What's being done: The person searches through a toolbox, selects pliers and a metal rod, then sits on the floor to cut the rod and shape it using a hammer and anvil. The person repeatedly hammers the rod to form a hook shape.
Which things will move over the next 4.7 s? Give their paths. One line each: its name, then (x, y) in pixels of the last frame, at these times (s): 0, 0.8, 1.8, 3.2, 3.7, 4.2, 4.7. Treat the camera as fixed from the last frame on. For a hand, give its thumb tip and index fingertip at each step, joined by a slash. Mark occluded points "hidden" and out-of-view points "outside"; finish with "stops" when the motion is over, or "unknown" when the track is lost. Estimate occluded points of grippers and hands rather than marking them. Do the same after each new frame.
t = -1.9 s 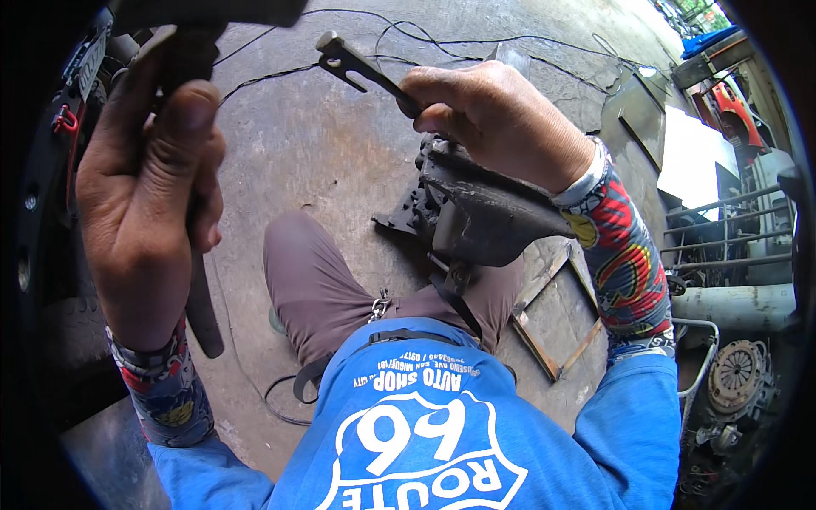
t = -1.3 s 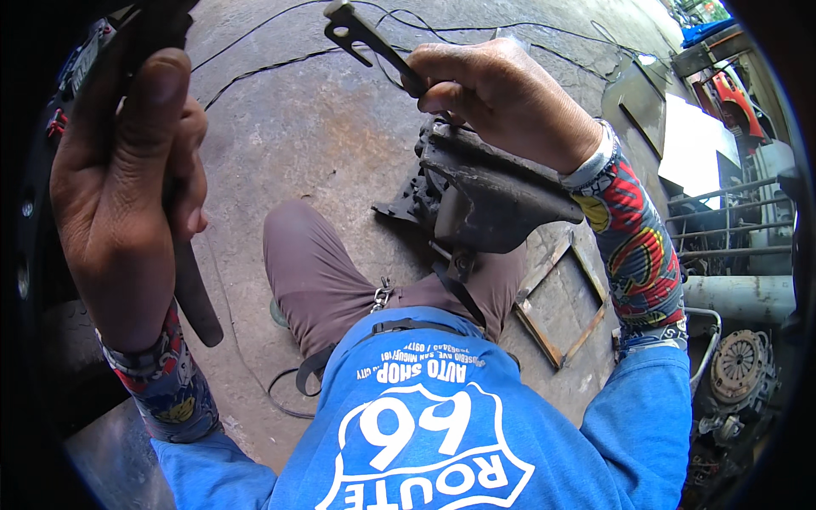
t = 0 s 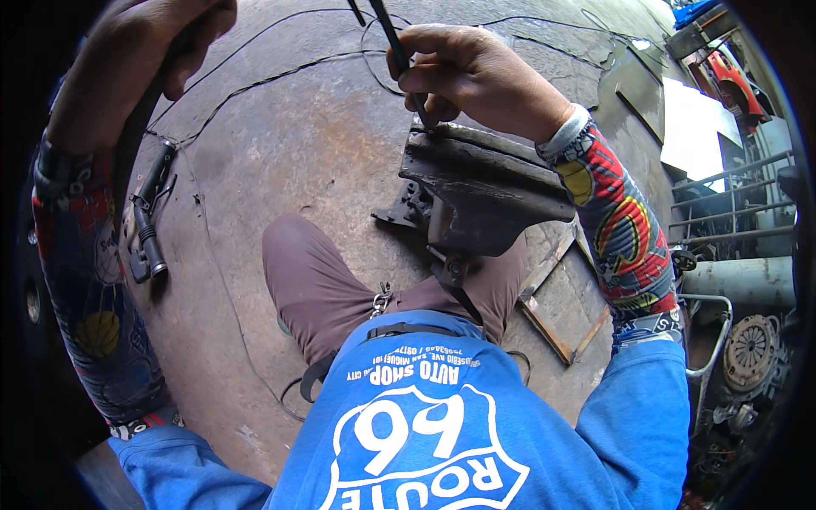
steel hammer with dark handle: (143, 108) (139, 80) (134, 209) (207, 176) (239, 197) (255, 223) (283, 190)
pointed steel stake with hooked head: (398, 54) (401, 54) (395, 72) (423, 61) (459, 63) (338, 196) (367, 177)
left hand: outside outside (173, 52)/(183, 39) (201, 193)/(212, 156) (255, 202)/(262, 179) (305, 241)/(283, 202) (332, 208)/(315, 181)
right hand: (406, 81)/(388, 65) (409, 87)/(387, 66) (404, 110)/(394, 86) (423, 97)/(415, 82) (451, 104)/(436, 83) (339, 230)/(328, 198) (358, 216)/(349, 186)

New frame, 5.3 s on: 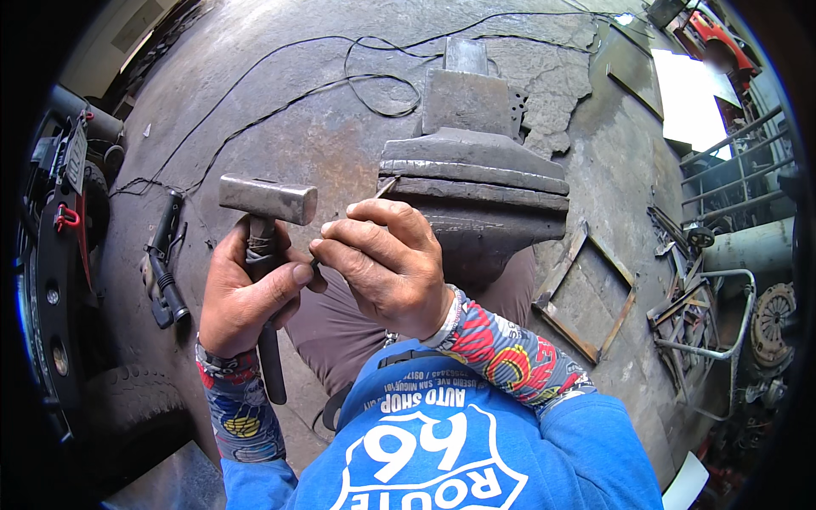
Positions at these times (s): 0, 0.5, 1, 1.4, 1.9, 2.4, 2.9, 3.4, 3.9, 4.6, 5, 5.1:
steel hammer with dark handle: (261, 249) (234, 219) (199, 346) (192, 370) (287, 319) (363, 335) hidden hidden hidden hidden hidden hidden
pointed steel stake with hooked head: (342, 232) (317, 246) (306, 243) (307, 235) (410, 188) (411, 171) (395, 179) (392, 190) (390, 193) (492, 232) (467, 260) (464, 259)
small metal wire loop: hidden hidden hidden hidden hidden hidden hidden hidden hidden (458, 266) (435, 290) (432, 287)
steel vise handle bar: (432, 288) (432, 288) (432, 288) (432, 288) (432, 288) (432, 288) (439, 293) (481, 307) hidden hidden hidden hidden
left hand: (307, 266)/(289, 238) (238, 214)/(253, 213) (191, 352)/(196, 311) (182, 375)/(189, 325) (296, 321)/(296, 311) (363, 348)/(354, 325) (470, 288)/(464, 273) (504, 282)/(521, 276) (484, 299)/(507, 332) (413, 293)/(422, 280) (428, 296)/(432, 296) (423, 289)/(428, 295)
right hand: (340, 267)/(324, 242) (316, 253)/(301, 229) (312, 240)/(297, 224) (308, 234)/(303, 215) (434, 193)/(421, 170) (404, 175)/(401, 159) (411, 177)/(416, 171) (403, 187)/(400, 173) (397, 185)/(398, 179) (468, 247)/(461, 255) (449, 279)/(440, 283) (447, 281)/(438, 284)

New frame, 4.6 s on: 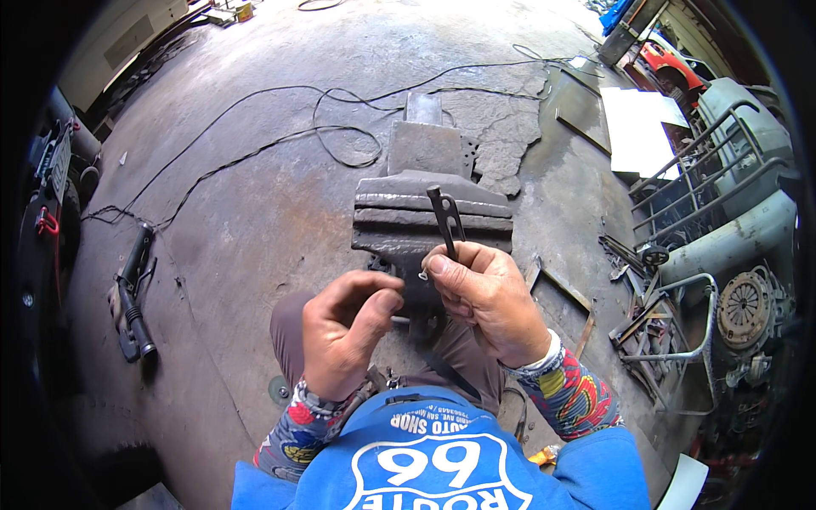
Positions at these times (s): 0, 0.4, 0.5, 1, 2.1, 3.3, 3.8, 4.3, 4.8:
steel hammer with dark handle: hidden hidden hidden hidden (355, 370) (433, 358) (443, 388) (473, 423) (525, 479)
pointed steel stake with hooked head: (449, 245) (430, 271) (428, 271) (427, 275) (537, 297) (614, 509) (561, 366) (531, 407) (562, 475)
small metal wire loop: (423, 274) (405, 298) (402, 296) (396, 295) (510, 308) hidden (550, 365) (557, 423) (558, 488)
left hand: (387, 299)/(393, 290) (399, 303)/(402, 305) (394, 297)/(398, 304) (393, 299)/(394, 306) (347, 383)/(340, 373) (447, 363)/(437, 365) (461, 372)/(453, 365) (527, 403)/(529, 398) (558, 495)/(554, 491)
right hand: (430, 257)/(425, 267) (416, 286)/(408, 293) (415, 289)/(407, 295) (408, 296)/(398, 294) (520, 308)/(509, 307) (627, 508)/(621, 508) (554, 365)/(548, 367) (520, 417)/(520, 412) (561, 484)/(554, 482)

